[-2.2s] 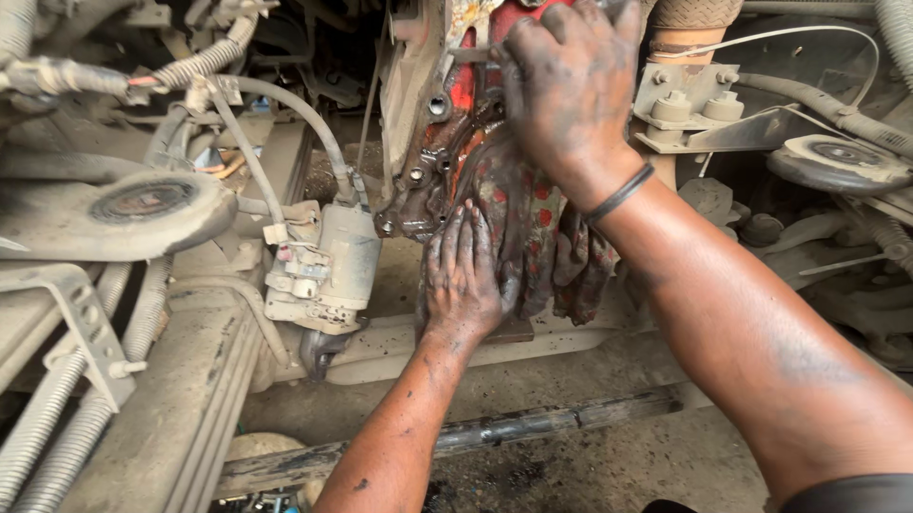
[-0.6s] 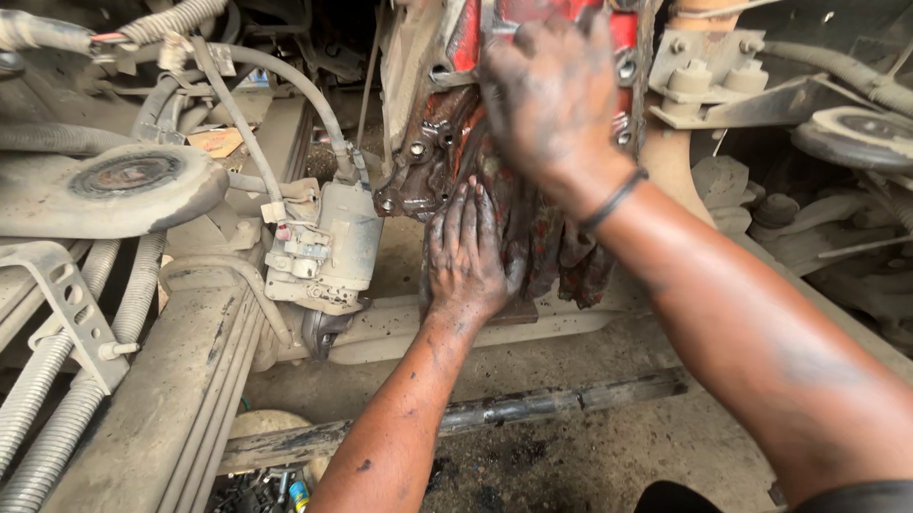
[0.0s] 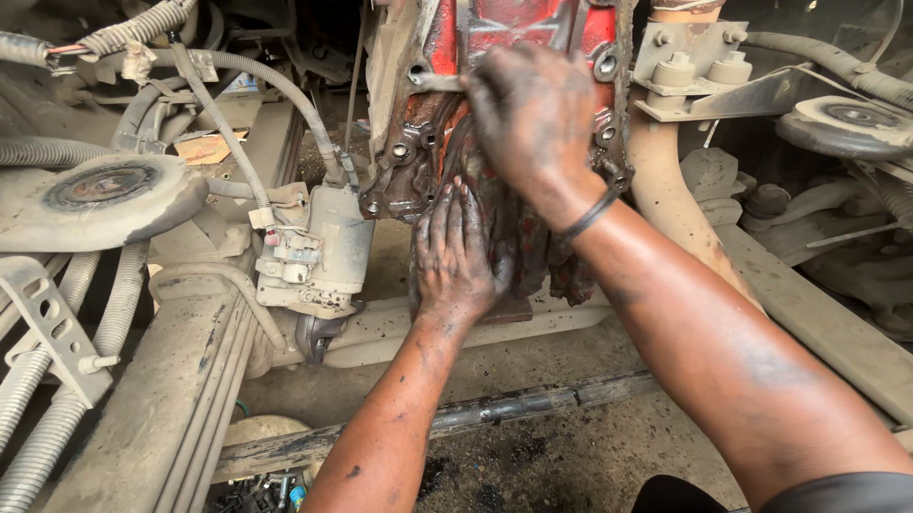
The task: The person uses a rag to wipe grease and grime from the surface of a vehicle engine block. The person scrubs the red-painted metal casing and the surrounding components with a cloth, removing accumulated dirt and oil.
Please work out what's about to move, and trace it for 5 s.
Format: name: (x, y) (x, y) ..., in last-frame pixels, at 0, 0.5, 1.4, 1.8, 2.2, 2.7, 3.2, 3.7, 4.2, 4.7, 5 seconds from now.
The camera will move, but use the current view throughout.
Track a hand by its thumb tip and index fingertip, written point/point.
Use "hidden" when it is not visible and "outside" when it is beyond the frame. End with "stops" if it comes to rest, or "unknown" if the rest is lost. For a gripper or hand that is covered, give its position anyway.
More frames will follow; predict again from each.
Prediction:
greasy rag with red spots: (516, 228) (516, 234) (520, 224) (525, 250) (518, 246) (512, 242) (512, 141) (475, 255) (478, 233) (489, 237) (489, 239)
flat metal scraper blade: (449, 83) (448, 77) (434, 76) hidden hidden hidden hidden (406, 83) outside outside outside
left hand: (502, 247)/(465, 189) (502, 249)/(464, 188) (503, 250)/(464, 189) (502, 246)/(468, 195) (495, 243)/(468, 193) (493, 238)/(470, 193) (493, 239)/(471, 200) (391, 149)/(396, 97) outside outside outside
right hand: (472, 76)/(488, 79) (462, 71)/(484, 76) (465, 66)/(480, 67) (445, 116)/(435, 106) (441, 87)/(434, 70) (401, 118)/(413, 104) (382, 150)/(392, 136) (416, 119)/(413, 91) (467, 105)/(485, 89) (473, 144)/(489, 105) (473, 149)/(489, 104)

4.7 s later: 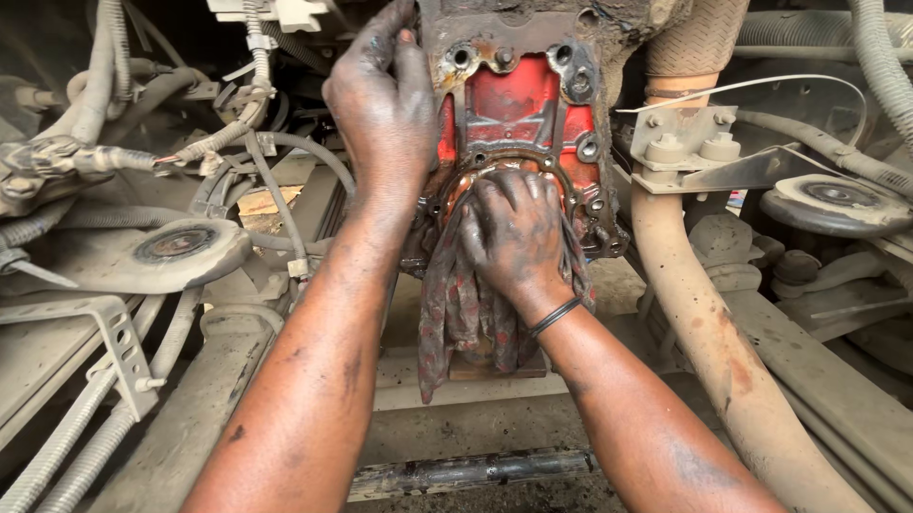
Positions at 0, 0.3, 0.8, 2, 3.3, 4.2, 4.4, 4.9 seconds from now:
greasy rag with red spots: (482, 292) (483, 294) (488, 298) (478, 291) (461, 296) (448, 298) stops
flat metal scraper blade: (409, 29) (420, 57) (432, 36) hidden hidden (381, 168) hidden hidden
left hand: (399, 32)/(403, 4) (415, 73)/(412, 48) (436, 44)/(429, 28) (397, 103)/(403, 91) (405, 208)/(399, 182) (379, 171)/(382, 172) (376, 175)/(381, 184) (365, 161)/(386, 166)
right hand: (468, 215)/(481, 184) (468, 219)/(480, 184) (470, 215)/(484, 180) (465, 217)/(477, 186) (465, 214)/(471, 190) (458, 218)/(462, 195) stops

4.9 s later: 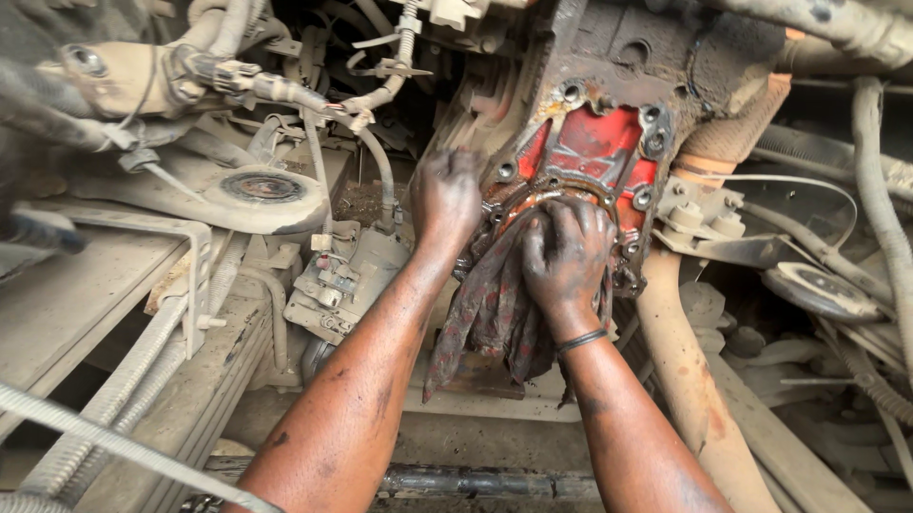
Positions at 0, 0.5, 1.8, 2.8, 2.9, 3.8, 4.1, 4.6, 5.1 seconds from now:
flat metal scraper blade: hidden hidden hidden hidden hidden hidden (469, 208) (457, 222) hidden
left hand: (462, 150)/(472, 160) (478, 204)/(477, 208) (482, 190)/(488, 198) (489, 199)/(493, 201) (470, 218)/(472, 211) (507, 163)/(505, 173) (465, 215)/(469, 224) (446, 235)/(445, 219) (457, 220)/(460, 216)

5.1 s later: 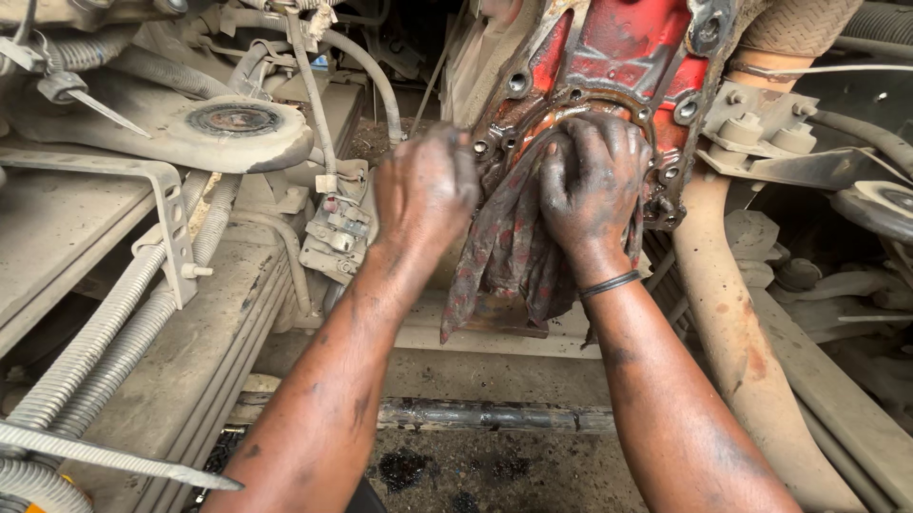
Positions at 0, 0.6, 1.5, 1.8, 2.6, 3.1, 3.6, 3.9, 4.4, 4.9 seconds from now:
flat metal scraper blade: hidden hidden hidden hidden hidden hidden (435, 138) (464, 157) hidden hidden
left hand: (456, 150)/(460, 146) (453, 149)/(456, 151) (445, 151)/(451, 150) (456, 158)/(450, 162) (451, 150)/(454, 160) (447, 155)/(449, 168) (429, 150)/(434, 152) (458, 170)/(459, 182) (449, 183)/(452, 181) (442, 186)/(446, 188)

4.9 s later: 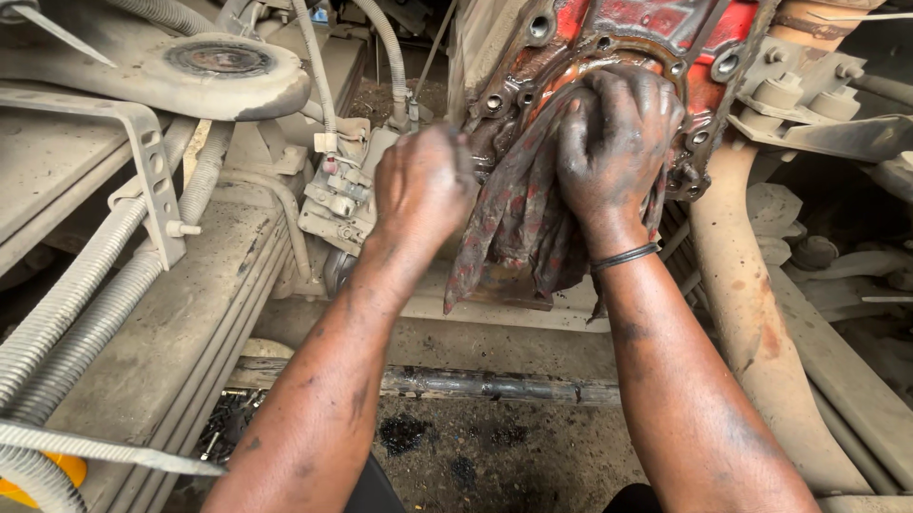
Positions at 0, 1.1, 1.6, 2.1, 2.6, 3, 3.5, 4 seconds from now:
flat metal scraper blade: hidden (457, 129) (461, 125) (464, 121) (468, 118) (457, 133) (433, 142) (403, 164)
left hand: (449, 149)/(452, 152) (454, 143)/(460, 162) (442, 159)/(441, 163) (445, 139)/(442, 145) (461, 137)/(463, 151) (459, 143)/(463, 157) (422, 155)/(421, 153) (407, 167)/(412, 181)

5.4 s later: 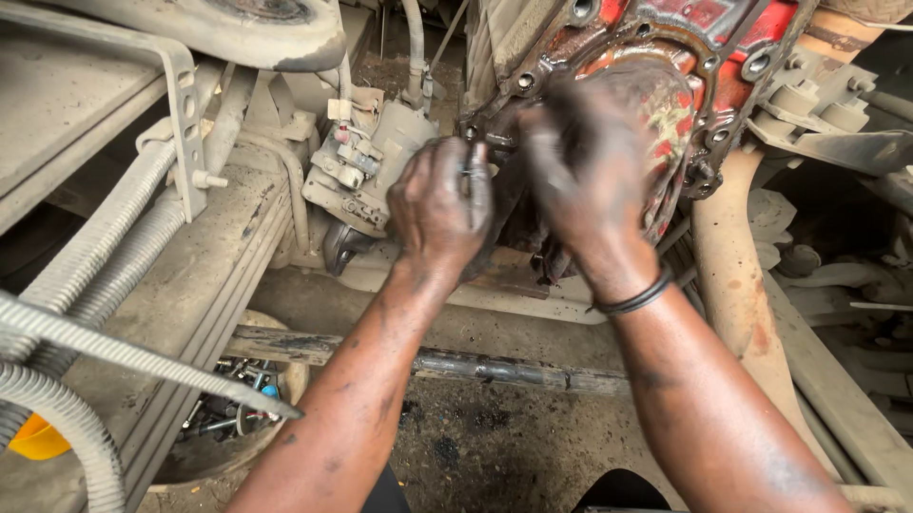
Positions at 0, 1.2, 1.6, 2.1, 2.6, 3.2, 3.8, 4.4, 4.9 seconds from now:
left hand: (469, 151)/(459, 145) (445, 113)/(446, 128) (448, 115)/(446, 129) (454, 111)/(449, 122) (460, 98)/(452, 109) (471, 93)/(476, 90) (432, 72)/(443, 84) (427, 285)/(419, 295) (434, 329)/(413, 336)
right hand: (537, 113)/(551, 92) (471, 79)/(465, 69) (462, 69)/(468, 60) (476, 64)/(477, 49) (481, 52)/(492, 47) (505, 97)/(499, 92) (498, 83)/(501, 99) (487, 87)/(492, 89) (481, 116)/(481, 120)

